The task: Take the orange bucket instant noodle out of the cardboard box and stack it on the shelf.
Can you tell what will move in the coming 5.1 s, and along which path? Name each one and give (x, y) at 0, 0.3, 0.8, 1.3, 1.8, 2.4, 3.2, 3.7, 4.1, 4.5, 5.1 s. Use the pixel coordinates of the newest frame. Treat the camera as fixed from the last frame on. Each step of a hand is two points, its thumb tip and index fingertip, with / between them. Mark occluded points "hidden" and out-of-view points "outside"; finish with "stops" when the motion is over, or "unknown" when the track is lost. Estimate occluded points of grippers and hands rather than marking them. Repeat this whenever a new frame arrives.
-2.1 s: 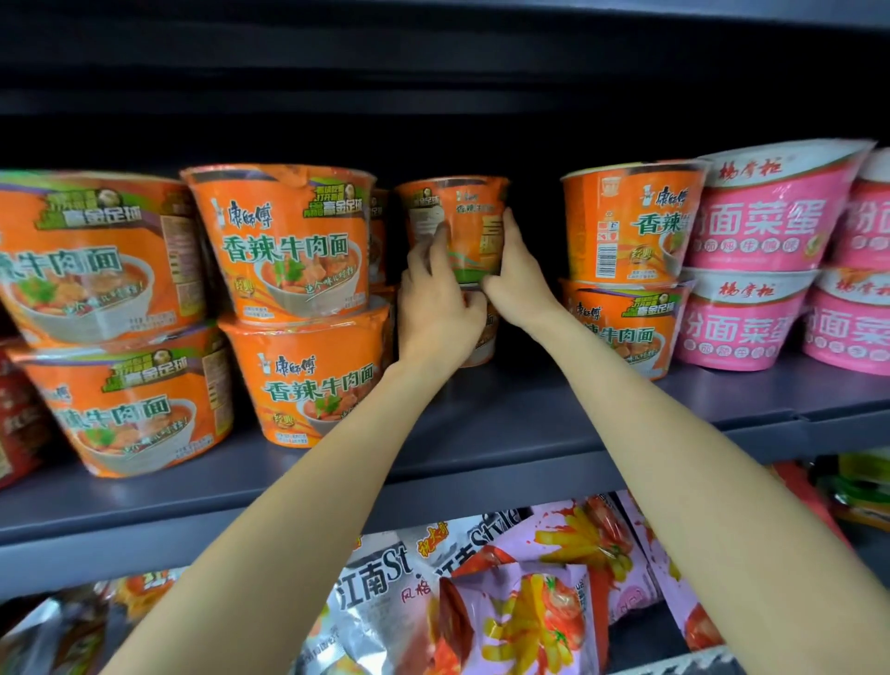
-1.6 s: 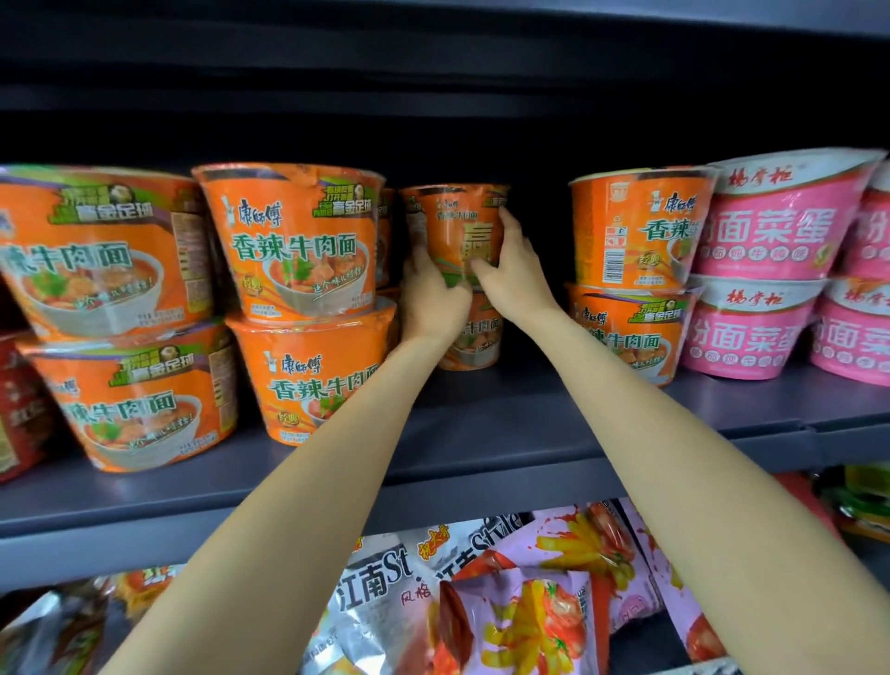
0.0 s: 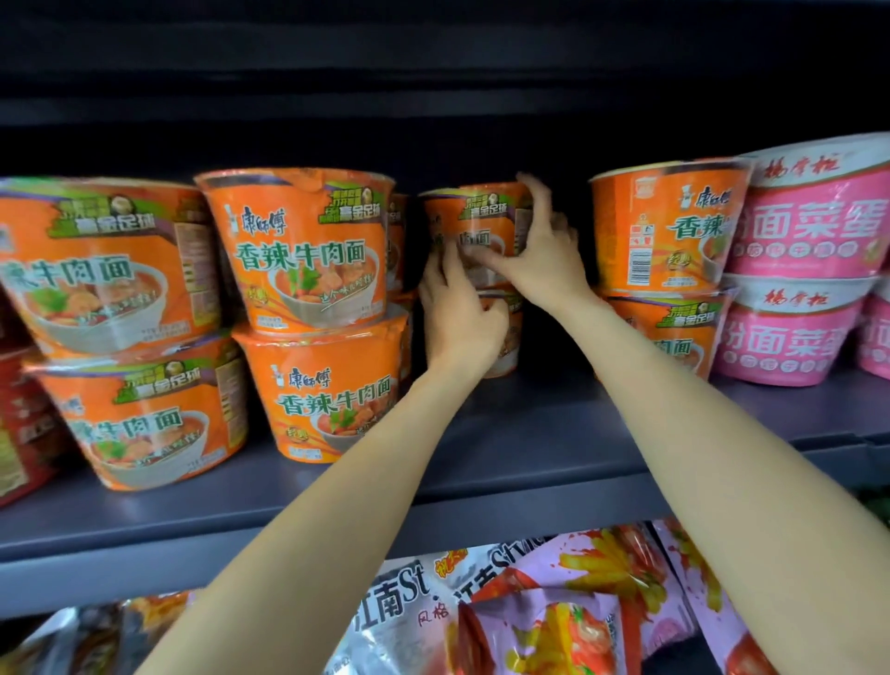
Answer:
stack of two orange noodle buckets: (667, 283) (667, 283) (667, 283) (667, 283) (667, 283) (640, 297) (499, 307) (503, 305) (507, 306) (499, 304) (499, 307)
left hand: (493, 295)/(447, 235) (488, 291)/(435, 240) (506, 330)/(464, 251) (476, 328)/(440, 267) (514, 308)/(481, 244) (626, 372)/(578, 287) (452, 364)/(455, 302) (506, 290)/(437, 221) (487, 267)/(446, 222) (478, 291)/(434, 222) (483, 362)/(458, 321)
right hand: (463, 247)/(520, 174) (451, 262)/(518, 170) (501, 247)/(527, 212) (472, 276)/(525, 208) (581, 289)/(586, 240) (645, 340)/(713, 263) (509, 342)/(560, 255) (562, 239)/(576, 200) (544, 271)/(609, 198) (501, 288)/(580, 200) (511, 313)/(570, 232)

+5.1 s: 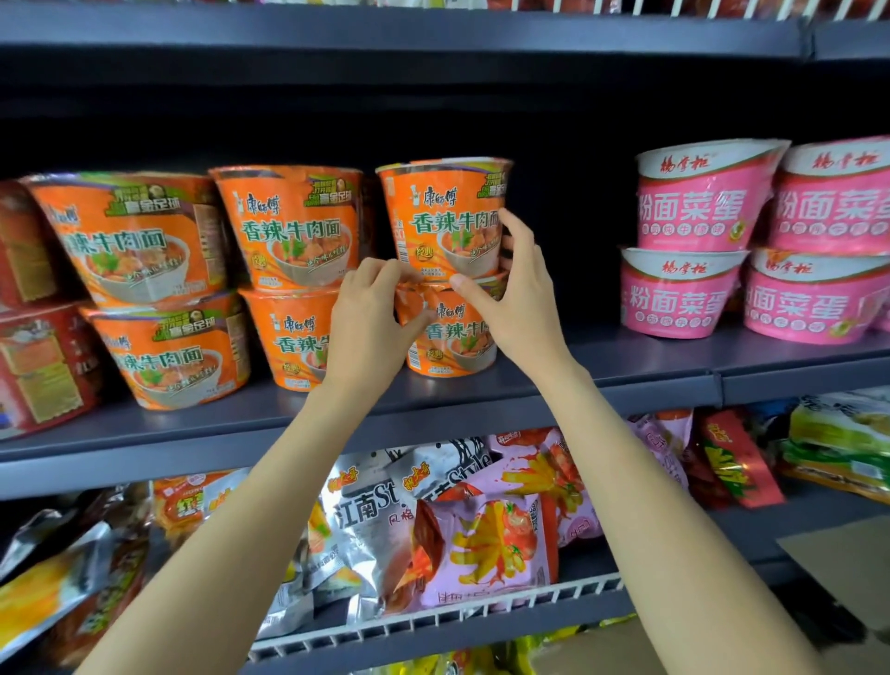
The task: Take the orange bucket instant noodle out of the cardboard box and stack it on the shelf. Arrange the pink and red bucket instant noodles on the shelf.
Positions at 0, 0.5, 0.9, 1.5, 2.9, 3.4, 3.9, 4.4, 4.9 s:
stack of two pink noodle buckets: (693, 244) (693, 244) (693, 244) (693, 244) (666, 228) (671, 227) (676, 225) stops
left hand: (432, 312)/(414, 280) (433, 296)/(430, 280) (443, 215)/(444, 225) (656, 277)/(649, 247) (664, 244)/(595, 239) (662, 287)/(629, 240) (658, 263)/(626, 249) (659, 252)/(603, 206) (666, 245)/(608, 231)
right hand: (452, 274)/(498, 212) (459, 275)/(493, 226) (497, 236)/(497, 230) (802, 273)/(799, 256) (685, 298)/(694, 238) (685, 287)/(684, 252) (684, 284)/(686, 240) (693, 266)/(707, 202) (677, 295)/(695, 236)

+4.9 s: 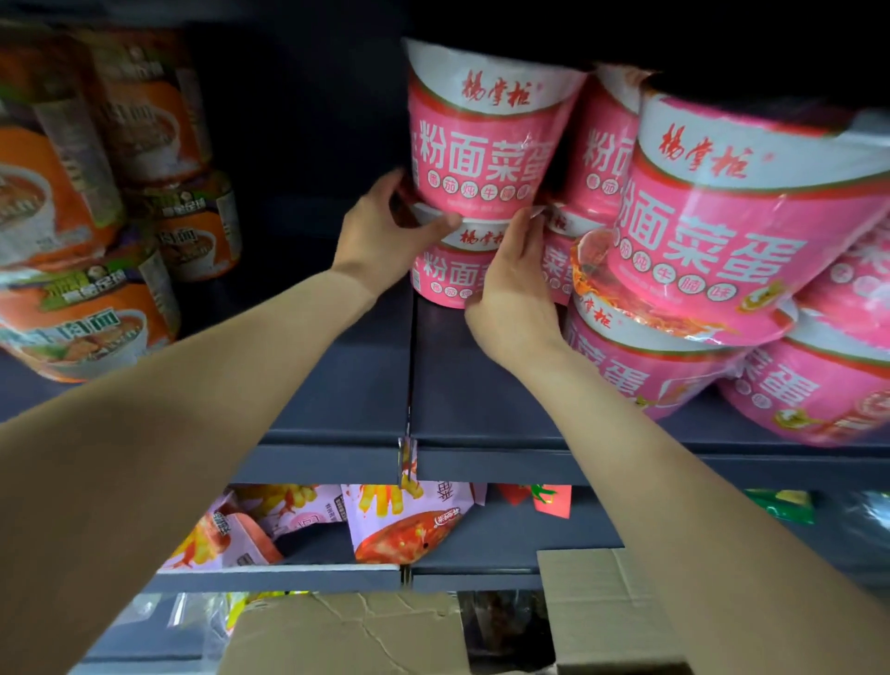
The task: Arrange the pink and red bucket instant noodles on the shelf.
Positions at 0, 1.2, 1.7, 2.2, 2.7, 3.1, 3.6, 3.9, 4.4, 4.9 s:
stack of two pink noodle buckets: (480, 184) (490, 186) (584, 78) stops
stack of two pink noodle buckets: (702, 276) (702, 276) (707, 268) (631, 286) (497, 269) (500, 264) (509, 268) (514, 282) (508, 283) (533, 298)
left hand: (464, 218)/(414, 169) (462, 224)/(416, 149) (682, 323)/(622, 249) (606, 342)/(556, 274) (515, 353)/(384, 288) (476, 297)/(411, 243) (484, 333)/(417, 272) (508, 340)/(425, 269) (526, 329)/(449, 256) (520, 336)/(454, 279)
right hand: (473, 294)/(531, 205) (481, 236)/(561, 145) (763, 395)/(752, 330) (695, 356)/(699, 281) (563, 306)/(551, 246) (569, 318)/(583, 217) (565, 302)/(599, 186) (561, 299)/(600, 195) (498, 314)/(565, 221) (579, 322)/(607, 215)

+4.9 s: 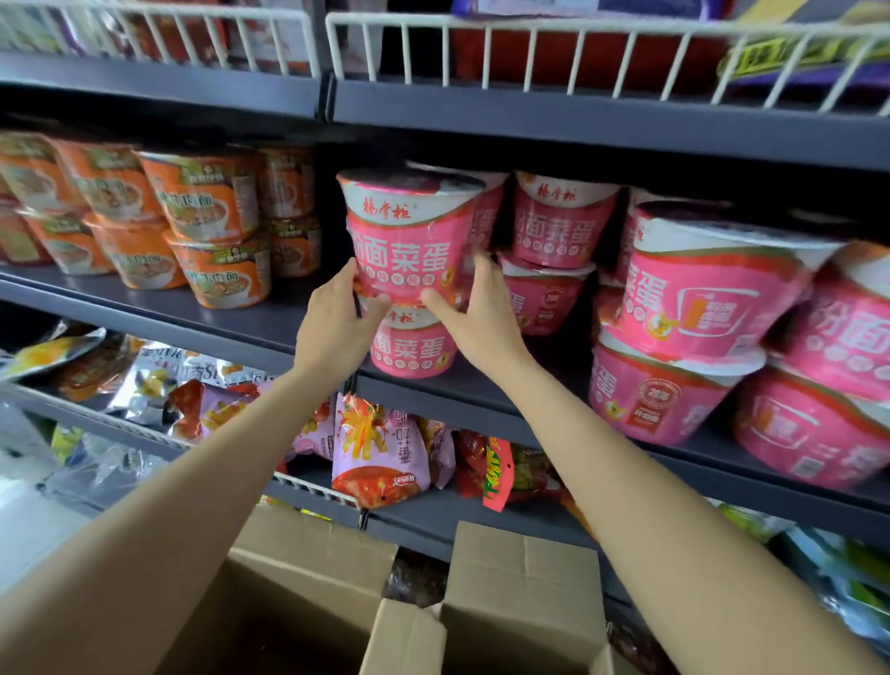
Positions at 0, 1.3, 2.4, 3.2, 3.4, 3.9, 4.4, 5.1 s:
left hand: (392, 293)/(375, 265) (428, 305)/(423, 305) (423, 304)/(419, 302) stops
right hand: (419, 288)/(467, 245) (533, 268)/(533, 248) (542, 291)/(545, 300) (551, 292)/(531, 261) (550, 285)/(540, 254) (542, 249)/(525, 203) (510, 238)/(514, 183) (500, 271)/(526, 212)

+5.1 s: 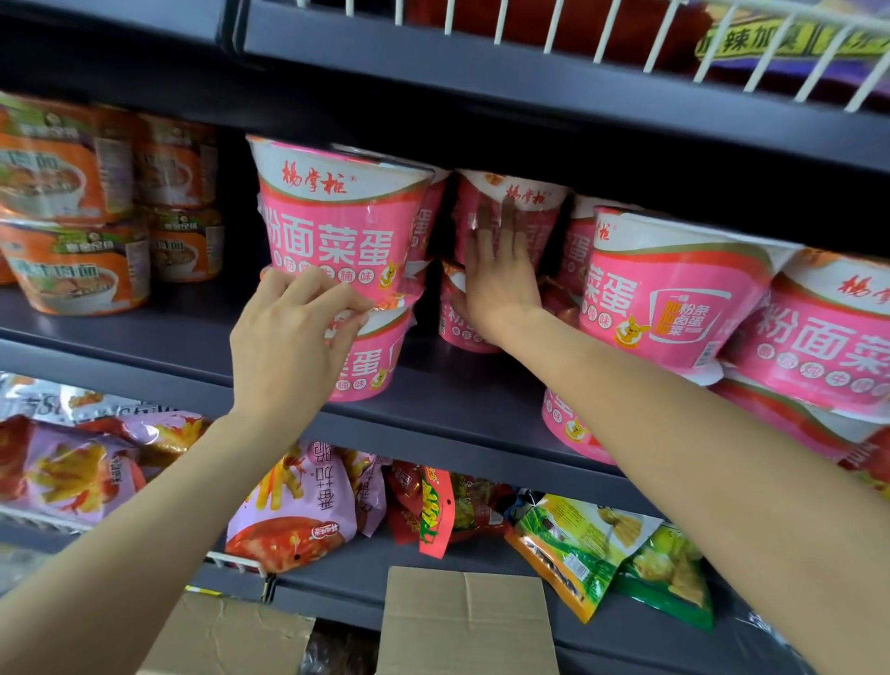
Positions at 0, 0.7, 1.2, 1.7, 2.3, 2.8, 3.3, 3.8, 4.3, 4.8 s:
stack of two pink noodle buckets: (496, 262) (539, 182) (539, 182) (539, 182) (539, 182) (539, 182) (539, 182) (539, 182) (539, 182) hidden
stack of two pink noodle buckets: (661, 334) (661, 334) (658, 342) (549, 317) (504, 302) stops
stack of two pink noodle buckets: (576, 257) (576, 257) (576, 257) (576, 257) (576, 257) (576, 257) (576, 257) (576, 257) (576, 257) (594, 276)
left hand: (360, 312)/(351, 306) (522, 398)/(511, 336) (625, 326)/(583, 321) (478, 324)/(444, 314) (460, 350)/(438, 307) (475, 267)/(434, 228) (491, 299)/(450, 231) (494, 292)/(463, 247) (522, 382)/(512, 337) (502, 355)/(494, 336)
right hand: (446, 278)/(475, 215) (697, 385)/(689, 353) (646, 423)/(700, 343) (592, 369)/(618, 317) (519, 329)/(554, 299) (535, 308)/(576, 242) (522, 314)/(573, 235) (527, 353)/(583, 262) (689, 389)/(669, 366) (614, 344)/(597, 311)

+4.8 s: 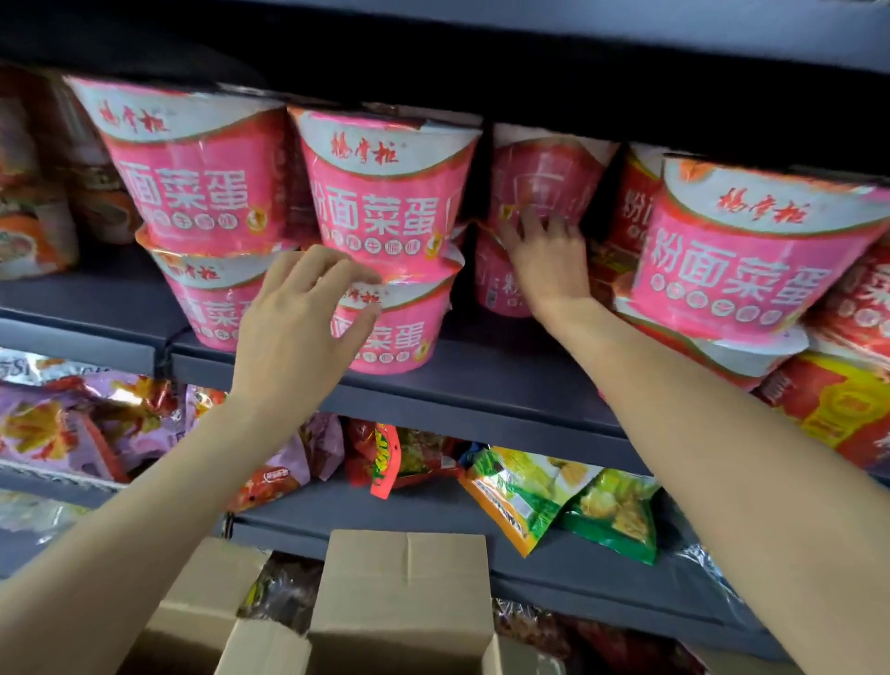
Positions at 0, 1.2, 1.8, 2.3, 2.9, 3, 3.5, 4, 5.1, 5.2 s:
stack of two pink noodle buckets: (540, 216) (551, 224) (546, 228) (548, 223) (555, 220) (562, 222) (553, 223) (555, 224) (736, 225) (736, 225)
stack of two pink noodle buckets: (730, 299) (730, 299) (730, 299) (730, 299) (730, 299) (730, 299) (730, 299) (730, 299) (742, 300) (683, 292)
left hand: (372, 299)/(366, 280) (527, 287)/(511, 224) (505, 247)/(503, 235) (509, 276)/(484, 217) (545, 211)/(511, 176) (540, 210)/(515, 181) (532, 234)/(505, 179) (524, 245)/(513, 198) (767, 380)/(702, 282) (683, 345)/(630, 271)
right hand: (540, 286)/(524, 251) (555, 297)/(576, 247) (565, 283)/(565, 243) (551, 291)/(557, 234) (527, 241)/(586, 195) (537, 276)/(581, 204) (524, 238)/(581, 190) (523, 265)/(559, 195) (704, 404)/(768, 331) (661, 429)/(728, 340)

